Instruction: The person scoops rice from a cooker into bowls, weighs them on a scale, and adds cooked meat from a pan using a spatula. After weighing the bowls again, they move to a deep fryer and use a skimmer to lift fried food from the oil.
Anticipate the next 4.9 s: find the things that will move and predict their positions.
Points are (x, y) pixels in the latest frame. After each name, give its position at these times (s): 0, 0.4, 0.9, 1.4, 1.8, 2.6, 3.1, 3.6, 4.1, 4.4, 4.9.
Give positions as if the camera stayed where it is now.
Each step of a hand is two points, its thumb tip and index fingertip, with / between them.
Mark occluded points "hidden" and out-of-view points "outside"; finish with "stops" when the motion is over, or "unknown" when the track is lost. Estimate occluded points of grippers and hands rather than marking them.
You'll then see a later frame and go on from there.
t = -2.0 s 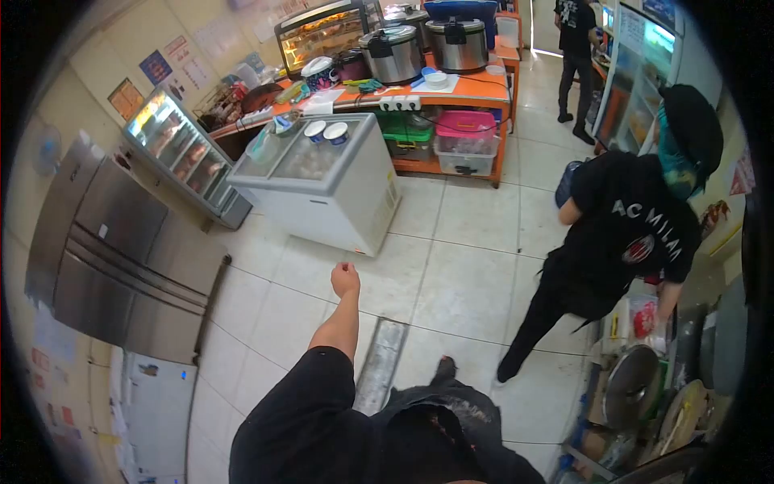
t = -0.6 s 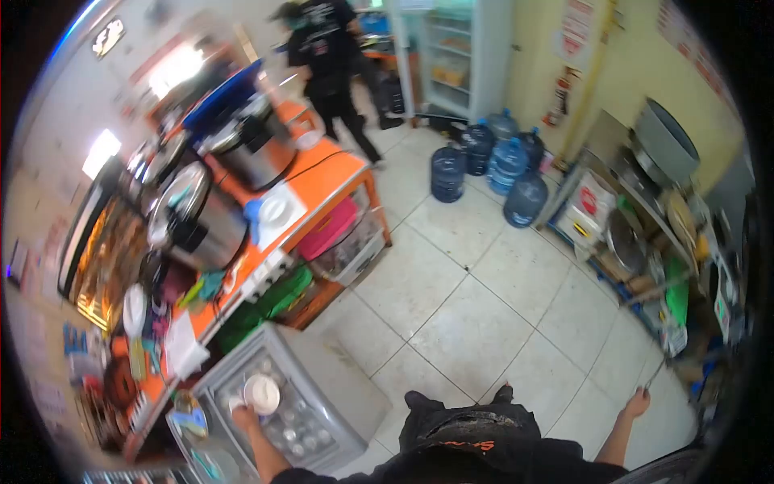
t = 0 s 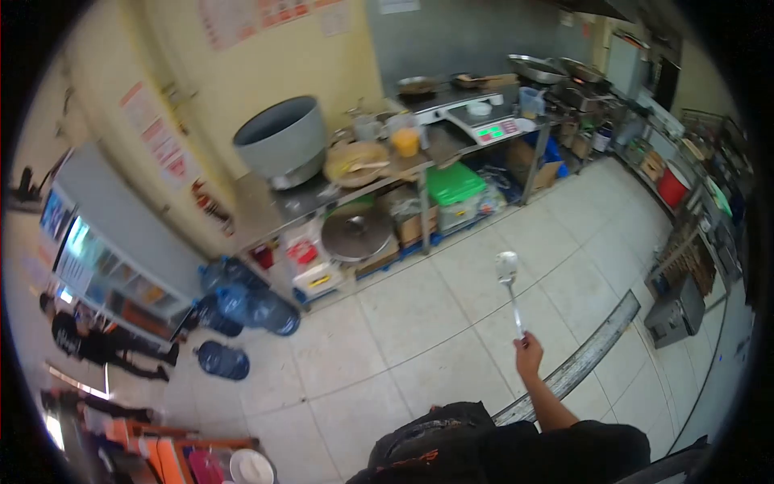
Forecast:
slotted metal spatula: (517, 295) (542, 263) (544, 142) (460, 91) (461, 75) (448, 93) (466, 74) (482, 67) (481, 65) (480, 66) (447, 61)
paper bowl of rice: (324, 443) (382, 197) (465, 101) stops
paper bowl of rice: (348, 449) (413, 223) (486, 114) (489, 109) stops
white divided round tray: (479, 109) (479, 109) (479, 109) (477, 108) (479, 89) (467, 99) stops

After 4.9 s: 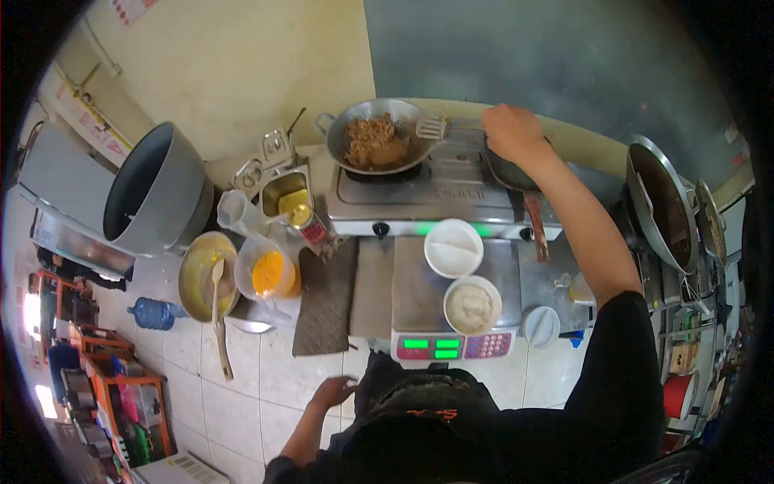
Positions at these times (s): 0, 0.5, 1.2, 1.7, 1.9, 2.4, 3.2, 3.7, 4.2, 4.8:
slotted metal spatula: (455, 127) (395, 139) (393, 133) (424, 131) (435, 135) (482, 178) (484, 222) (483, 229) (487, 226) (405, 113)
left hand: (361, 387)/(356, 381) (318, 397)/(321, 401) (320, 380)/(322, 384) (341, 329)/(341, 326) (414, 261)/(406, 248) (413, 236)/(407, 224) (339, 358)/(337, 351) (337, 365)/(335, 357) (337, 368)/(335, 362) (316, 405)/(320, 401)
right hand: (496, 134)/(497, 130) (428, 146)/(433, 140) (429, 155)/(441, 137) (463, 158)/(476, 139) (469, 159)/(482, 141) (538, 214)/(544, 193) (538, 233)/(525, 211) (539, 242)/(537, 236) (551, 244)/(549, 228) (445, 126)/(445, 116)

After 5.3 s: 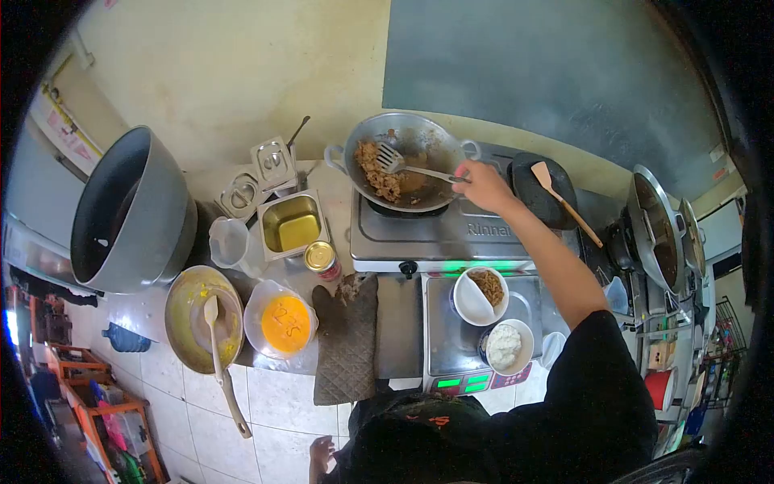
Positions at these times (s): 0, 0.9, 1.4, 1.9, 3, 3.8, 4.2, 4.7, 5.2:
slotted metal spatula: (417, 169) (458, 159) (540, 245) (561, 299) (571, 270) (465, 154) (428, 176) (424, 170) (482, 171)
left hand: (331, 438)/(332, 437) (332, 437)/(335, 434) (354, 436)/(355, 433) (361, 437)/(361, 433) (351, 435)/(352, 432) (340, 440)/(342, 436) (341, 446)/(342, 444) (330, 427)/(329, 424) (342, 434)/(345, 431)
right hand: (458, 187)/(463, 177) (502, 197)/(502, 185) (596, 275)/(595, 261) (607, 301)/(608, 294) (625, 292)/(626, 276) (507, 175)/(503, 161) (474, 184)/(473, 172) (474, 185)/(476, 174) (526, 201)/(526, 187)

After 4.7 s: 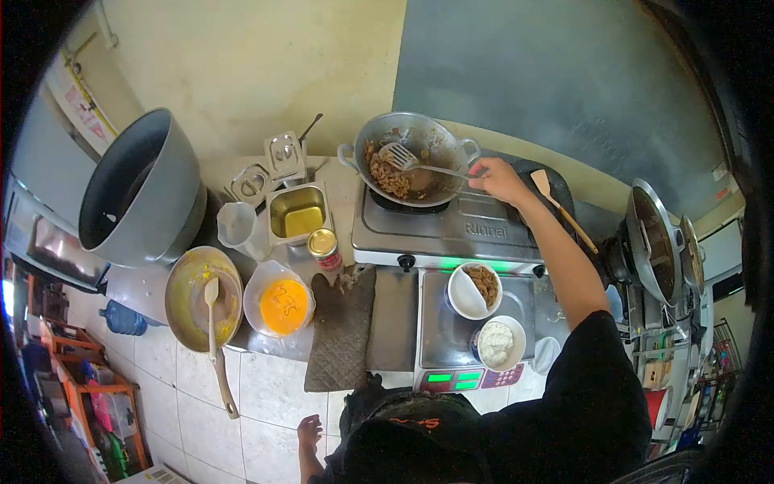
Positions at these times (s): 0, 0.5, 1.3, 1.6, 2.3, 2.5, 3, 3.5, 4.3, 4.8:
slotted metal spatula: (427, 167) (481, 170) (557, 294) (534, 298) (555, 311) (555, 320) (548, 323) (585, 316) (599, 308) (580, 313)
paper bowl of rice: (473, 292) (473, 292) (470, 291) (410, 304) (379, 309) (385, 329) (389, 321) stops
white divided round tray: (474, 290) (474, 290) (471, 291) (412, 303) (380, 308) (383, 328) (389, 320) stops
white divided round tray: (545, 355) (545, 355) (545, 355) (545, 355) (545, 355) (545, 355) (545, 355) (551, 357) (504, 342) (503, 342)
left hand: (318, 418)/(318, 416) (330, 426)/(333, 424) (452, 299)/(451, 288) (391, 321)/(390, 306) (361, 324)/(360, 313) (369, 344)/(367, 333) (370, 330)/(360, 323) (544, 387)/(550, 378) (509, 379)/(516, 368) (512, 409)/(522, 383)
right hand: (473, 184)/(475, 174) (521, 199)/(522, 187) (586, 335)/(589, 323) (564, 344)/(569, 329) (570, 361)/(572, 349) (571, 369)/(573, 357) (565, 372)/(568, 357) (592, 363)/(595, 346) (602, 362)/(605, 345) (586, 358)/(590, 340)

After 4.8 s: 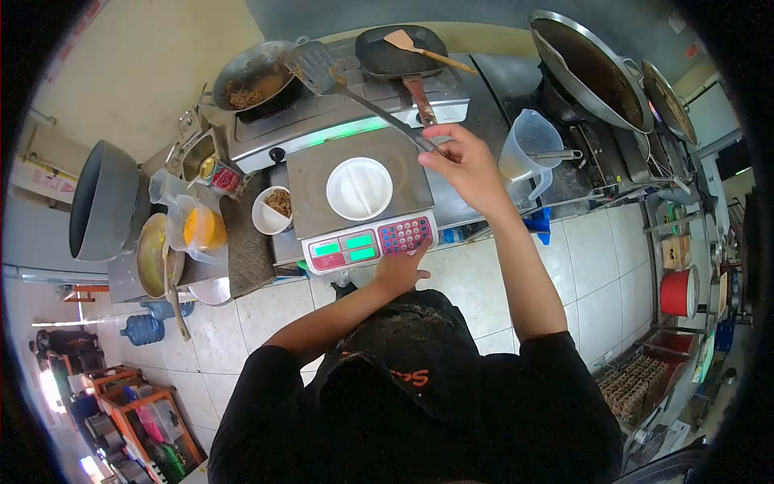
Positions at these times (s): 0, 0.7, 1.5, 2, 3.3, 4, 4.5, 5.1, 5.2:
slotted metal spatula: (363, 103) (336, 86) (276, 63) (249, 77) (257, 69) (276, 54) (271, 56) (286, 49) (293, 49)
paper bowl of rice: (359, 190) (359, 190) (359, 190) (359, 190) (359, 190) (360, 191) (325, 165) (314, 165) (314, 165)
white divided round tray: (359, 189) (359, 189) (359, 189) (359, 189) (359, 189) (359, 187) (323, 163) (313, 163) (313, 163)
left hand: (427, 277)/(428, 241) (423, 271)/(423, 232) (293, 289)/(299, 285) (283, 346)/(287, 344) (238, 290)/(242, 289) (336, 182)/(331, 177) (300, 161)/(295, 157) (257, 230)/(259, 227) (255, 261)/(257, 259)
right hand: (424, 160)/(427, 137) (396, 131)/(399, 112) (307, 40)/(306, 35) (267, 72)/(272, 67) (281, 73)/(288, 64) (304, 58)/(314, 50) (303, 58)/(310, 50) (334, 45)/(336, 38) (348, 47)/(349, 39)

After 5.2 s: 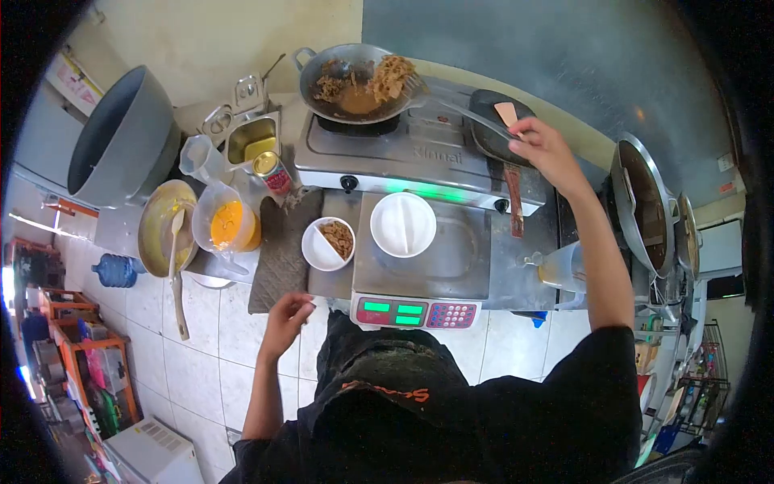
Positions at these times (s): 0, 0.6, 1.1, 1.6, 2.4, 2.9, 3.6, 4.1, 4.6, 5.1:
slotted metal spatula: (450, 104) (485, 218) (463, 214) (454, 223) (457, 155) (358, 74) (406, 52) (378, 96) (357, 80) (353, 79)
left hand: (311, 307)/(310, 303) (301, 386)/(300, 385) (314, 380)/(313, 379) (314, 378)/(316, 377) (309, 373)/(311, 372) (292, 367)/(293, 365) (285, 346)/(286, 346) (290, 355)/(292, 355) stops
right hand: (511, 146)/(511, 133) (552, 237)/(552, 224) (520, 206)/(516, 192) (514, 214)/(511, 207) (532, 160)/(532, 146) (395, 82)/(401, 77) (444, 45)/(441, 41) (414, 100)/(418, 92) (393, 91)/(398, 84) (390, 92)/(395, 83)

